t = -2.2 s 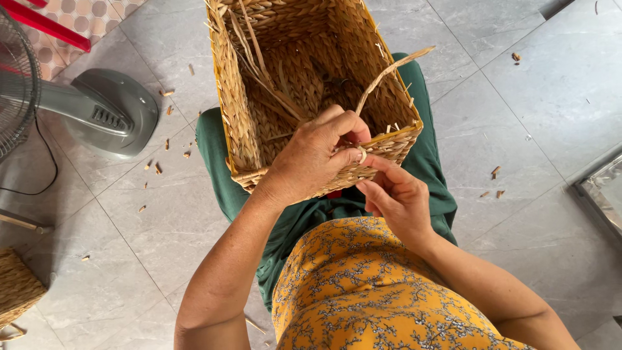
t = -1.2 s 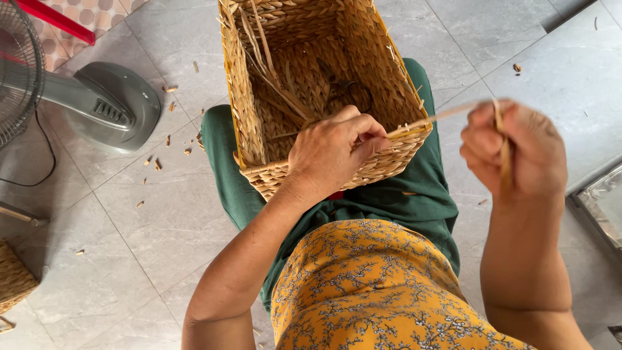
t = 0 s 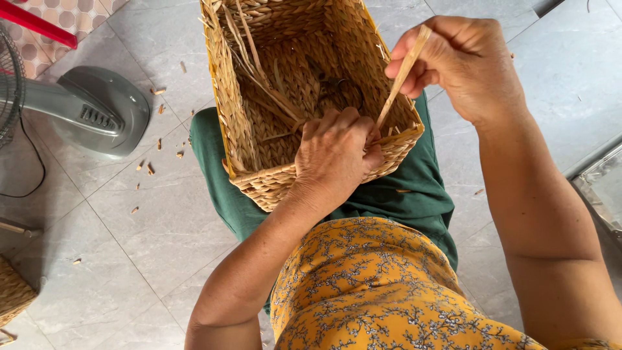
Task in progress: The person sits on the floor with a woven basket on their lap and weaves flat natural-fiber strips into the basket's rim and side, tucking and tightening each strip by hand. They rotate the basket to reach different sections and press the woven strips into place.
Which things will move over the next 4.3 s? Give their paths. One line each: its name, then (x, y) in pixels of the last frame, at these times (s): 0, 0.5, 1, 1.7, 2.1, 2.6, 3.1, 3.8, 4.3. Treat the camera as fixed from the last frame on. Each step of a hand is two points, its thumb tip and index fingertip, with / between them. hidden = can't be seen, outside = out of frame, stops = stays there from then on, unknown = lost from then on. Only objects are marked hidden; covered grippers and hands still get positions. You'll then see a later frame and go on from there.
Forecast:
flat tan fiber strip: (404, 70) (405, 64) (413, 67) (395, 79) (377, 89) (380, 95) (389, 236) (491, 243) (438, 199)
left hand: (376, 148)/(367, 139) (373, 149)/(361, 136) (375, 148)/(364, 137) (372, 155)/(364, 134) (360, 139)/(361, 132) (365, 132)/(358, 134) (370, 131)/(357, 135) (361, 152)/(361, 144) (365, 156)/(364, 144)
right hand: (416, 32)/(401, 50) (380, 80)/(375, 81) (380, 83)/(377, 79) (374, 103)/(367, 95) (365, 117)/(359, 109) (386, 149)/(383, 141) (430, 269)/(418, 265) (394, 200)/(391, 190) (365, 189)/(360, 180)

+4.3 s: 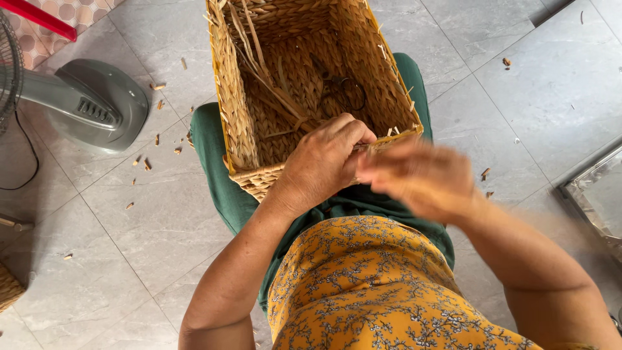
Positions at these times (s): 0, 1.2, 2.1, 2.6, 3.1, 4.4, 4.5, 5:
flat tan fiber strip: (437, 196) (372, 69) (358, 91) (417, 209) (491, 216) (375, 90) (375, 90) (369, 105)
left hand: (365, 154)/(364, 142) (367, 128)/(358, 128) (368, 124)/(362, 122) (372, 125)/(358, 129) (370, 133)/(360, 132) (371, 144)/(356, 137) (373, 149)/(361, 139) (373, 149)/(358, 125)
right hand: (365, 186)/(361, 176) (377, 51)/(371, 71) (392, 138)/(387, 128) (466, 232)/(461, 223) (421, 183)/(422, 175) (367, 65)/(360, 70) (367, 65)/(361, 71) (365, 92)/(354, 93)

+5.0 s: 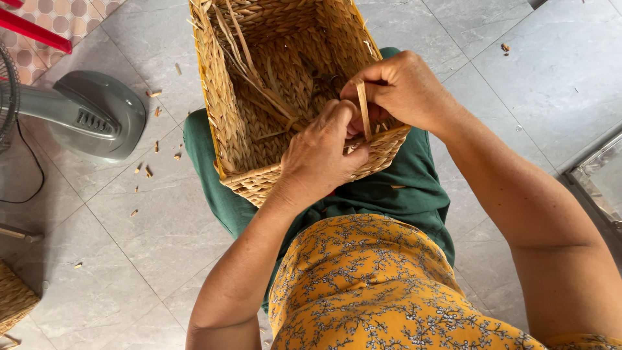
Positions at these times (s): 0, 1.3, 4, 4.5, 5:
rectangular woven basket: (294, 99) (296, 99) (330, 71) (294, 91) (291, 95)
flat tan fiber strip: (363, 102) (385, 162) hidden (388, 89) (386, 94)
left hand: (367, 147)/(351, 123) (368, 128)/(356, 131) (436, 92)/(441, 76) (380, 133)/(378, 126) (378, 143)/(364, 130)
right hand: (357, 89)/(346, 90) (411, 191)/(415, 188) unknown

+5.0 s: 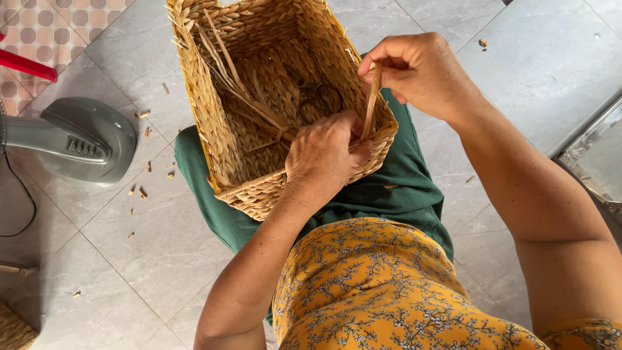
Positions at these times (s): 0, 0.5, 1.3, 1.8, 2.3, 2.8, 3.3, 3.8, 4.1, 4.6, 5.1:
flat tan fiber strip: (373, 97) (365, 96) (366, 103) (370, 102) (362, 104) (361, 106) (402, 196) (439, 196) (409, 191) (361, 68) (365, 102)
left hand: (369, 145)/(354, 134) (366, 148)/(349, 133) (365, 145)/(351, 131) (368, 148)/(354, 131) (360, 139)/(354, 133) (358, 129)/(351, 134) (364, 129)/(355, 135) (363, 145)/(357, 136) (364, 148)/(362, 136) (367, 132)/(353, 131) (367, 141)/(357, 134)
right hand: (375, 75)/(361, 73) (368, 81)/(352, 83) (372, 102)/(352, 90) (374, 105)/(350, 82) (374, 119)/(354, 85) (370, 146)/(372, 140) (406, 176)/(401, 165) (397, 181)/(394, 171) (364, 173)/(359, 163) (366, 63)/(352, 52) (368, 68)/(356, 74)

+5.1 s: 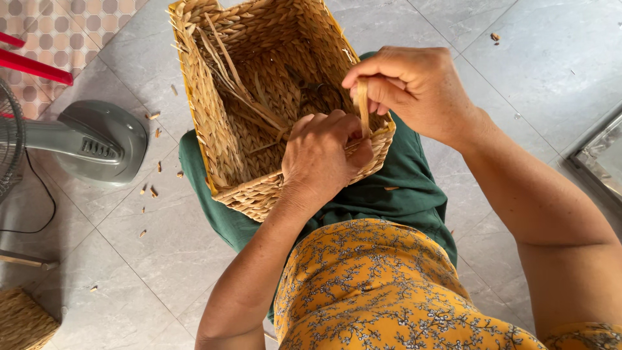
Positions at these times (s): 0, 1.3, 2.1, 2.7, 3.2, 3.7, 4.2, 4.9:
flat tan fiber strip: (363, 103) (354, 110) (354, 115) (361, 126) (359, 122) (358, 123) (393, 183) (439, 194)
left hand: (367, 143)/(357, 136) (363, 140)/(350, 135) (360, 133)/(356, 134) (360, 132)/(352, 138) (361, 131)/(353, 139) (359, 131)/(346, 140) (365, 128)/(350, 139) (366, 142)/(368, 132)
right hand: (366, 70)/(354, 76) (360, 109)/(354, 104) (372, 138)/(376, 130) (374, 146)/(378, 140) (385, 149)/(393, 146) (376, 148)/(381, 146) (386, 168)/(379, 157) (413, 181)/(413, 174)

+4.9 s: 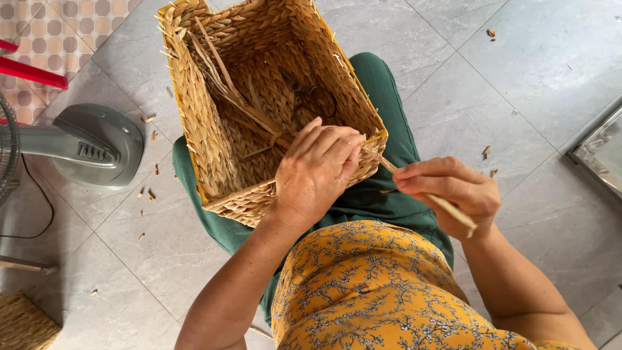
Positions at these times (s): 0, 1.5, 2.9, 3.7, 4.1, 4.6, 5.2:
flat tan fiber strip: (432, 197) (360, 118) (350, 123) (427, 149) (405, 200) (355, 82) (370, 116)
left hand: (359, 146)/(360, 136) (371, 149)/(351, 138) (351, 139)/(344, 138) (356, 139)/(350, 135) (362, 144)/(361, 137) (368, 139)/(355, 136) (374, 147)/(359, 135)
right hand: (406, 185)/(406, 178) (364, 122)/(361, 120) (369, 152)/(371, 146) (409, 149)/(405, 145) (386, 190)/(381, 179) (361, 70)/(350, 62) (373, 107)/(362, 105)

